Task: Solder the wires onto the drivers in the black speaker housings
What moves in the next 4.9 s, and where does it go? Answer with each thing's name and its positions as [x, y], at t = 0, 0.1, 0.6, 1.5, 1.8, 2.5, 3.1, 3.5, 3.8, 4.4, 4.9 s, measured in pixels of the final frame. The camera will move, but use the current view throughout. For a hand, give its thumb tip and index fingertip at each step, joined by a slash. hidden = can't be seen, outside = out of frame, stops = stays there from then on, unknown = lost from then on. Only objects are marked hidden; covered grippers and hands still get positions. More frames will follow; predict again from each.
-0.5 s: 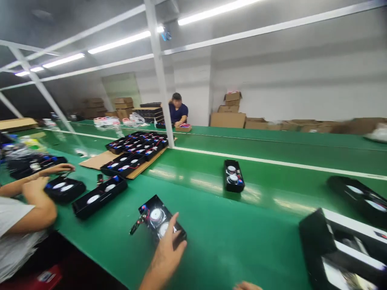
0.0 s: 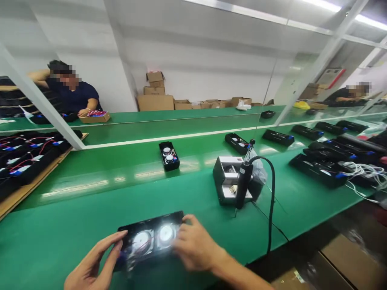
black speaker housing with two drivers: [151, 239] [170, 235] [191, 225] [193, 223] [194, 222] [185, 219] [186, 217] [186, 218] [186, 216] [191, 215] [190, 218]
left hand: [122, 244]/[122, 234] [129, 241]/[130, 235] [170, 249]/[169, 234] [183, 246]/[186, 239] [184, 245]/[186, 237] [182, 229]/[176, 219] [182, 228]/[175, 224] [181, 228]/[175, 223] [181, 226]/[174, 223] [182, 233]/[181, 223] [181, 234]/[185, 233]
right hand: [177, 252]/[175, 248] [197, 239]/[194, 237] [192, 242]/[192, 240] [199, 241]/[192, 249] [196, 243]/[188, 242] [186, 227]/[183, 219] [185, 227]/[184, 219] [186, 225]/[188, 219] [185, 225]/[186, 219] [187, 231]/[184, 231] [223, 206]/[224, 197]

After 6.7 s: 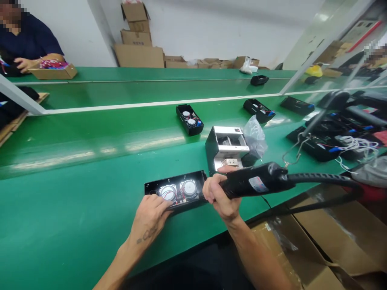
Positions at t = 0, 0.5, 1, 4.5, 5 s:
black speaker housing with two drivers: [177, 192] [177, 192] [175, 193] [149, 123] [149, 123]
black corded electric screwdriver: [248, 182] [234, 191] [220, 200] hidden hidden
left hand: [170, 206]/[173, 205] [171, 206]/[173, 206] [172, 207]/[173, 206] outside outside

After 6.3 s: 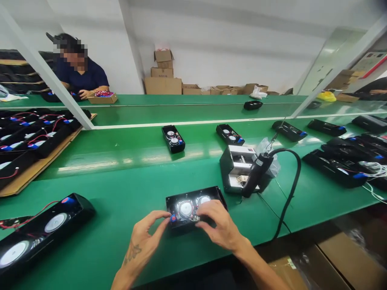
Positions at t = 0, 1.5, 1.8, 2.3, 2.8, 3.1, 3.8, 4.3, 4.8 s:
black speaker housing with two drivers: [195, 208] [190, 197] [190, 198] [190, 197] [190, 198] [190, 200] [190, 198] [189, 198] [196, 204]
left hand: [167, 218]/[169, 216] [186, 201]/[180, 194] [187, 202]/[180, 194] [187, 203]/[179, 197] [187, 203]/[179, 195] [187, 205]/[179, 197] [187, 204]/[180, 196] [187, 204]/[179, 197] [188, 222]/[189, 217]
right hand: [199, 222]/[198, 215] [188, 203]/[188, 194] [189, 201]/[189, 193] [188, 203]/[188, 197] [188, 205]/[189, 198] [188, 204]/[189, 199] [189, 204]/[190, 198] [188, 206]/[189, 198] [195, 218]/[188, 216]

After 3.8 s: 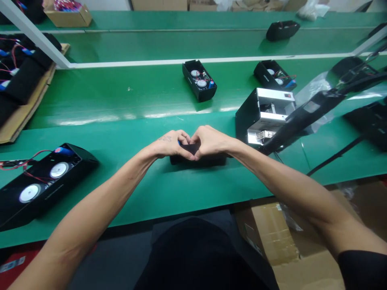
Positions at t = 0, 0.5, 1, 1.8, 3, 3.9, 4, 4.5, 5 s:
black speaker housing with two drivers: [198, 154] [198, 154] [205, 160] [205, 165] [207, 163] [208, 162] [206, 161] [211, 160] [207, 161]
black corded electric screwdriver: [300, 121] [300, 121] [300, 121] [308, 137] [344, 153] [290, 166] [353, 145] [353, 109] [302, 129]
left hand: [194, 160]/[185, 151] [194, 160]/[185, 152] [195, 176]/[195, 171] [189, 175]/[192, 177] [198, 173]/[197, 173] [199, 172]/[198, 174] [198, 172]/[197, 173] [202, 171]/[201, 172] [206, 172]/[208, 168]
right hand: [196, 159]/[198, 153] [195, 161]/[196, 153] [201, 173]/[194, 171] [272, 136]/[277, 135] [260, 154]/[278, 142] [230, 162]/[243, 158] [272, 142]/[288, 130] [294, 115]/[307, 111] unknown

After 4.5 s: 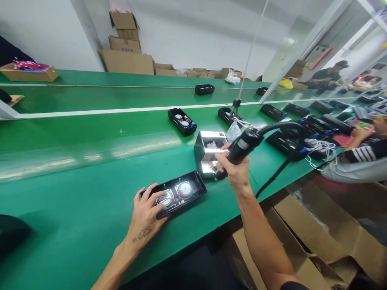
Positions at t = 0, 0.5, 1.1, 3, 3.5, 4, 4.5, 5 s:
black speaker housing with two drivers: [173, 196] [169, 197] [168, 195] [132, 136] [132, 136] [132, 136] [147, 130] [132, 140]
black speaker housing with two drivers: [12, 234] [12, 234] [12, 234] [22, 249] [74, 230] [146, 216] [151, 216] [142, 217]
black corded electric screwdriver: [239, 150] [216, 167] [181, 192] [220, 159] stops
left hand: [168, 208]/[166, 210] [171, 209]/[172, 204] [166, 208]/[172, 201] [100, 232]/[94, 209] [11, 227]/[3, 218] [125, 165]/[125, 154] [152, 143]/[150, 139] [143, 237]/[139, 219]

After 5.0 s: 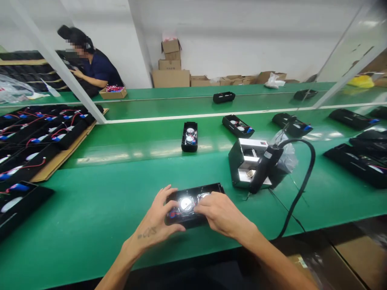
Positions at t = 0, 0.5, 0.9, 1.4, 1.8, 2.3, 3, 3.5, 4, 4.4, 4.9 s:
black speaker housing with two drivers: [195, 205] [192, 204] [192, 201] [185, 200] [183, 198] [183, 197] [182, 196] [181, 196] [183, 198] [194, 201] [201, 201]
left hand: [183, 227]/[180, 210] [181, 221]/[189, 213] [187, 214]/[188, 212] [186, 203]/[178, 199] [185, 202]/[176, 199] [186, 203]/[179, 200] [185, 202]/[178, 200] [186, 203]/[179, 199] [186, 203]/[179, 199] [188, 219]/[190, 215] [184, 220]/[187, 220]
right hand: [204, 211]/[197, 216] [205, 218]/[196, 222] [198, 216]/[190, 211] [191, 203]/[188, 196] [190, 203]/[189, 195] [189, 204]/[188, 196] [188, 203]/[189, 197] [188, 205]/[190, 197] [190, 205]/[190, 196] [196, 219]/[189, 215] [254, 169]/[266, 165]

